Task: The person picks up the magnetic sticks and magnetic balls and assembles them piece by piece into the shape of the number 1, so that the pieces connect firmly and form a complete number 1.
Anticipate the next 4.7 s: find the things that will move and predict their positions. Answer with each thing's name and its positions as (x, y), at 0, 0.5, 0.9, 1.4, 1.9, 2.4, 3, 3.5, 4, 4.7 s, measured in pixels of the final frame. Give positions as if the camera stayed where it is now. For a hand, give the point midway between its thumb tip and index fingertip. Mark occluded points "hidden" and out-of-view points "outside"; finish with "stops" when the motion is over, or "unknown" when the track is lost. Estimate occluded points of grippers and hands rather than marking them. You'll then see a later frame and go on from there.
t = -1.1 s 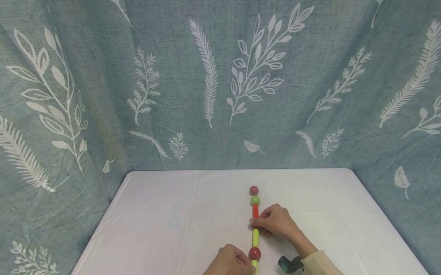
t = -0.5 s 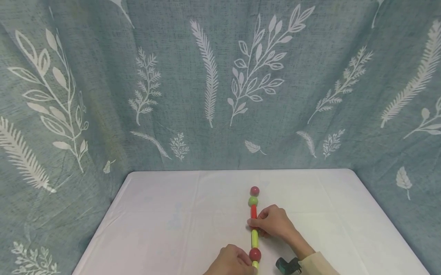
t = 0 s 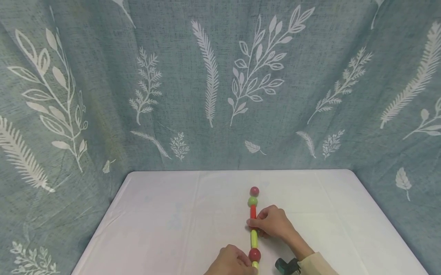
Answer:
chain of magnetic sticks and balls: (254, 238) (254, 238) (254, 237) (254, 236) (254, 236) (253, 231) (250, 223) (246, 217) (244, 216) (243, 218)
red magnetic ball: (255, 192) (255, 192) (255, 192) (254, 191) (254, 187) (241, 195) (234, 244) (244, 268) stops
left hand: (244, 264) (231, 242) (227, 197) (245, 185) (247, 184) (233, 191) (227, 237) (236, 262) (238, 257) (236, 258)
right hand: (243, 222) (243, 222) (243, 221) (243, 221) (242, 220) (240, 216) (238, 209) (235, 204) stops

